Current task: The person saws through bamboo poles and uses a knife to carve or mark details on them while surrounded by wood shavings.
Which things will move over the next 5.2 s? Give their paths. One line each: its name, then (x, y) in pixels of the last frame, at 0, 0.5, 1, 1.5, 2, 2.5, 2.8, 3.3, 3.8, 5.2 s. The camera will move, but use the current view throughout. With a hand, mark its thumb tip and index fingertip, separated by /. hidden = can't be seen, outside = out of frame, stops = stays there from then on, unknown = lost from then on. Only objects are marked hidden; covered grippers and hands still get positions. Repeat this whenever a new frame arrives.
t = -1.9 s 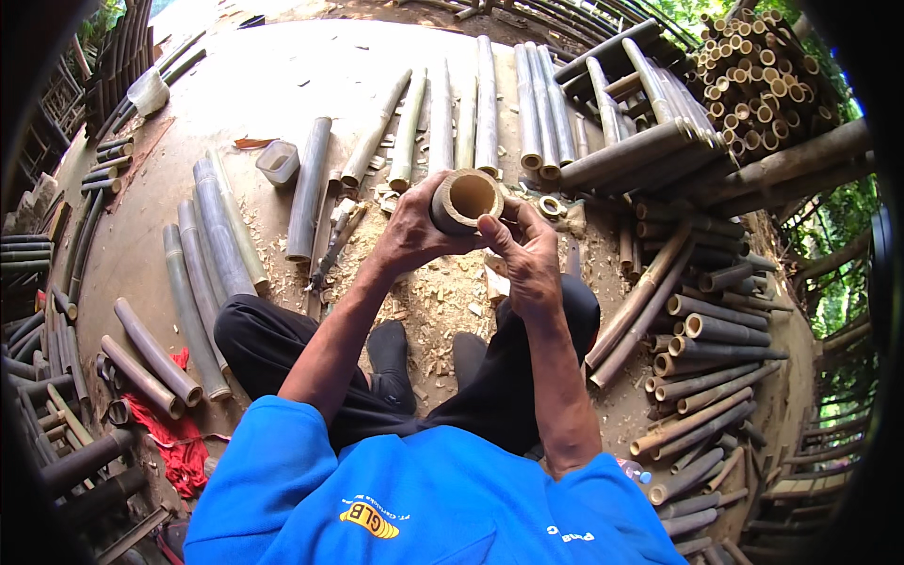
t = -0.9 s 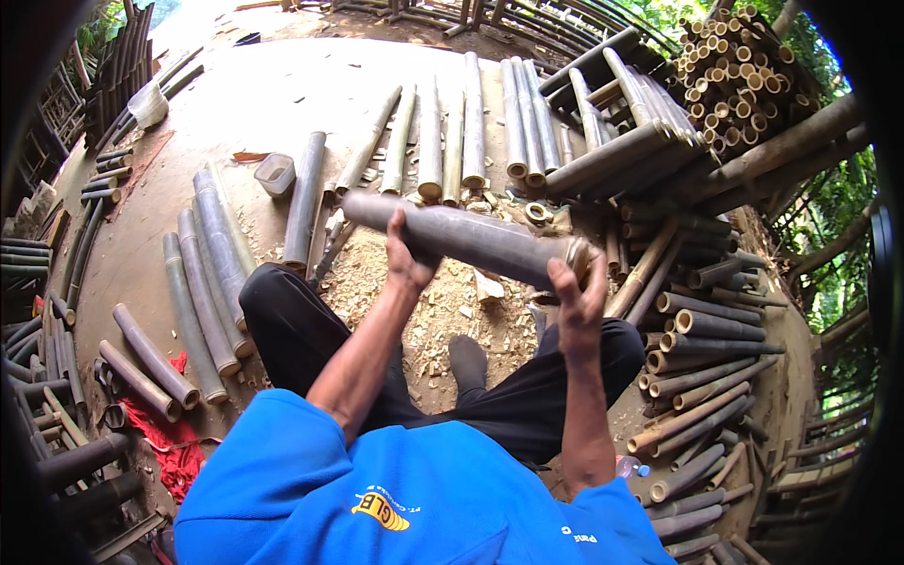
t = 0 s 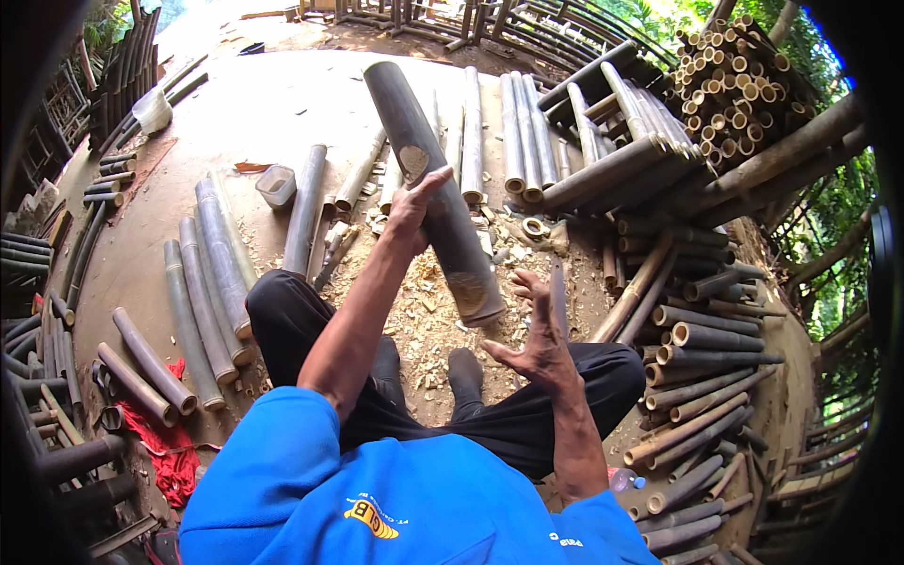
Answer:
dark bamboo tube with two holes: (435, 195) (432, 125) (441, 271) stops
plain dark blue-grey bamboo tube: (304, 209) (304, 209) (304, 209) (308, 200) (345, 153) (342, 139) (346, 145) (347, 172) (342, 187) (318, 190)
left hand: (445, 171)/(440, 172) (429, 166)/(424, 127) (429, 293)/(433, 262) (296, 248)/(278, 243) (320, 143)/(334, 156) (338, 197)/(323, 182) (325, 212)/(316, 184) (319, 240)/(313, 206) (311, 249)/(305, 215) (316, 236)/(299, 217)
right hand: (487, 341)/(521, 272) (594, 291)/(613, 250) (498, 321)/(498, 312) (464, 349)/(462, 342) (459, 352)/(455, 342) (462, 354)/(459, 345) (453, 347)/(450, 337) (456, 349)/(453, 339) (455, 351)/(454, 340) (461, 357)/(460, 346)

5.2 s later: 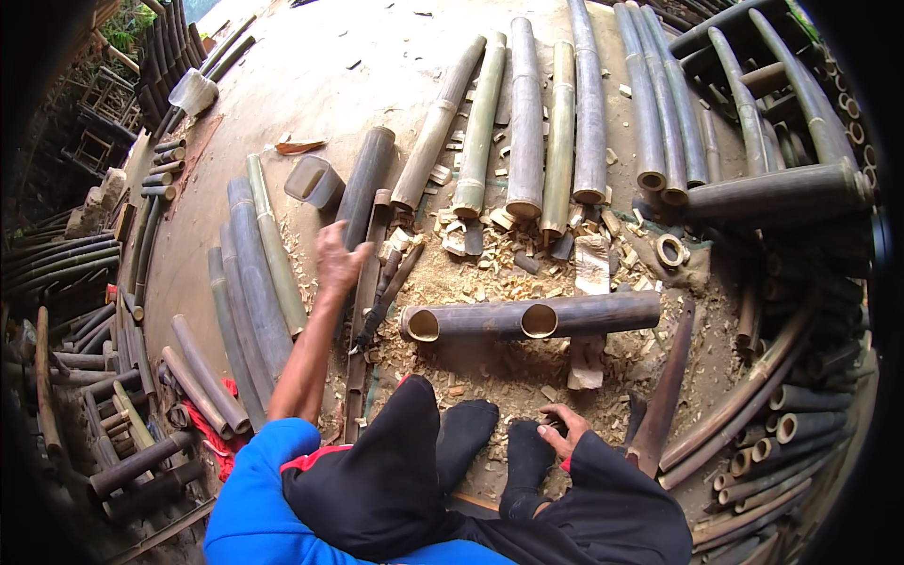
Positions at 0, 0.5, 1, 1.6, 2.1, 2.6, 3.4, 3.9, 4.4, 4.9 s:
dark bamboo tube with two holes: (531, 318) (533, 316) (522, 243) (452, 162) (477, 176) (461, 220) (541, 336) (529, 338) (509, 366) (395, 405)
plain dark blue-grey bamboo tube: (360, 195) (346, 231) stops
pale notched wooden block: (589, 304) (589, 304) (590, 305) (589, 300) (590, 305) (617, 256) (629, 240) stops
left hand: (369, 248)/(346, 223) (500, 345)/(508, 305) (518, 246)/(533, 225) (377, 163)/(420, 139) (396, 172)/(431, 162) (463, 231)/(446, 206) (519, 351)/(533, 311) (522, 348)/(530, 310) (524, 340)/(509, 285) (268, 365)/(262, 366)
right hand: (538, 430)/(542, 410) (542, 424)/(546, 404) (565, 372)/(600, 353) (562, 372)/(599, 352) (565, 372)/(602, 353) (600, 325)/(628, 305) (512, 445)/(512, 455) (513, 416)/(510, 436) (525, 409)/(518, 423) (616, 428)/(601, 432)

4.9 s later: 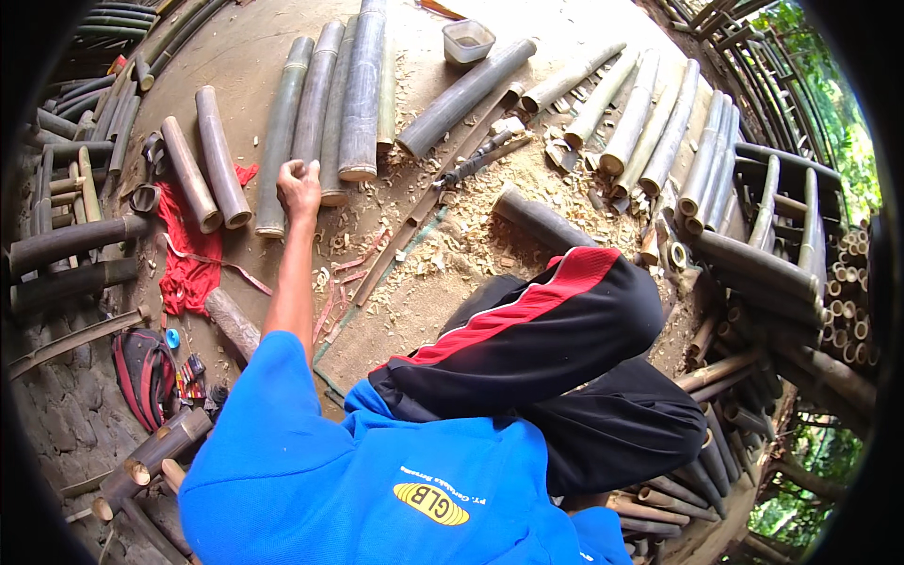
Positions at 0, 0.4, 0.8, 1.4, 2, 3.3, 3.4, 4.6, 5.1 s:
grey bamboo pole: (315, 110) (315, 110) (315, 110) (299, 116) (305, 128) (323, 104) (321, 103) (300, 86) (300, 86)
brownish-grey bamboo pole: (339, 116) (339, 116) (339, 116) (339, 116) (339, 116) (339, 116) (339, 116) (317, 112) (316, 145)
left hand: (317, 162)/(303, 163) (417, 163)/(405, 135) (418, 231)/(410, 217) (299, 189)/(281, 187) (278, 202)/(301, 201) (301, 165)/(310, 169) (297, 164)/(308, 168) (337, 147)/(314, 140) (314, 177)/(335, 179)
right hand: (605, 355)/(590, 356) (733, 390)/(720, 376) (708, 386)/(695, 371) (713, 372)/(698, 359) (718, 375)/(701, 361) (717, 387)/(702, 372) (716, 384)/(702, 369) (722, 370)/(706, 356) (720, 381)/(707, 365)

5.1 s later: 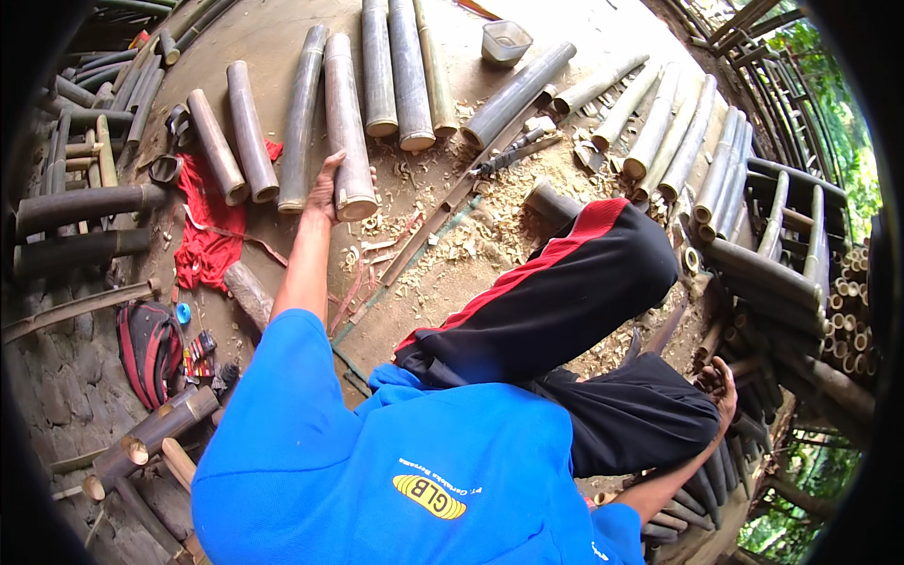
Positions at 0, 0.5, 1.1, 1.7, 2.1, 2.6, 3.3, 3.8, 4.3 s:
dark bamboo tube with two holes: (557, 206) (557, 206) (557, 206) (557, 206) (557, 206) (608, 260) (602, 260) (613, 271) (594, 262)
brownish-grey bamboo pole: (346, 127) (370, 123) (538, 112) (641, 122) (633, 150) (596, 233) (578, 242) (578, 242) (569, 229)
left hand: (347, 156)/(365, 161) (387, 171)/(391, 156) (568, 134)/(544, 101) (620, 183)/(616, 121) (612, 176)/(623, 128) (611, 244)/(638, 221) (463, 167)/(466, 147) (550, 222)/(584, 178) (555, 245)/(606, 213)
right hand: (730, 372)/(718, 358) (730, 373)/(716, 360) (730, 370)/(718, 358) (712, 372)/(701, 361) (654, 328)/(651, 323) (650, 322)/(646, 325) (648, 327)/(645, 324) (659, 322)/(660, 324) (652, 321)/(650, 320)

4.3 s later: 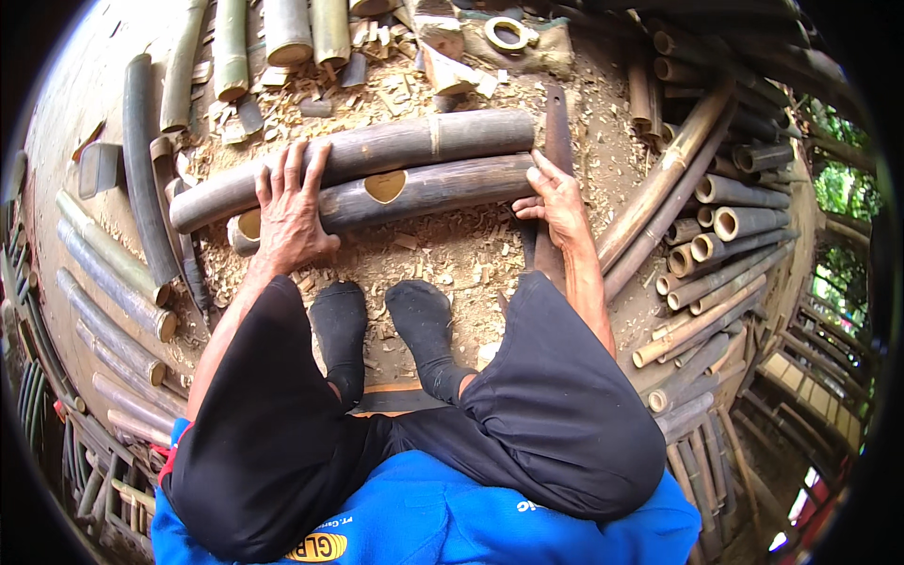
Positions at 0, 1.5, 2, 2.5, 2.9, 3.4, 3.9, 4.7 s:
curved knife with wooden handle: (528, 243) (555, 241) (541, 186) (555, 179) (467, 198) (384, 204) (410, 201) (430, 204)
left hand: (325, 238)/(326, 144) (342, 234)/(335, 135) stops
right hand: (537, 168)/(541, 152) (545, 258)/(553, 254) (533, 170)/(544, 148) (537, 173)/(542, 155) (476, 204)/(473, 191) (407, 225)/(408, 209) (433, 218)/(434, 212) (447, 213)/(456, 212)

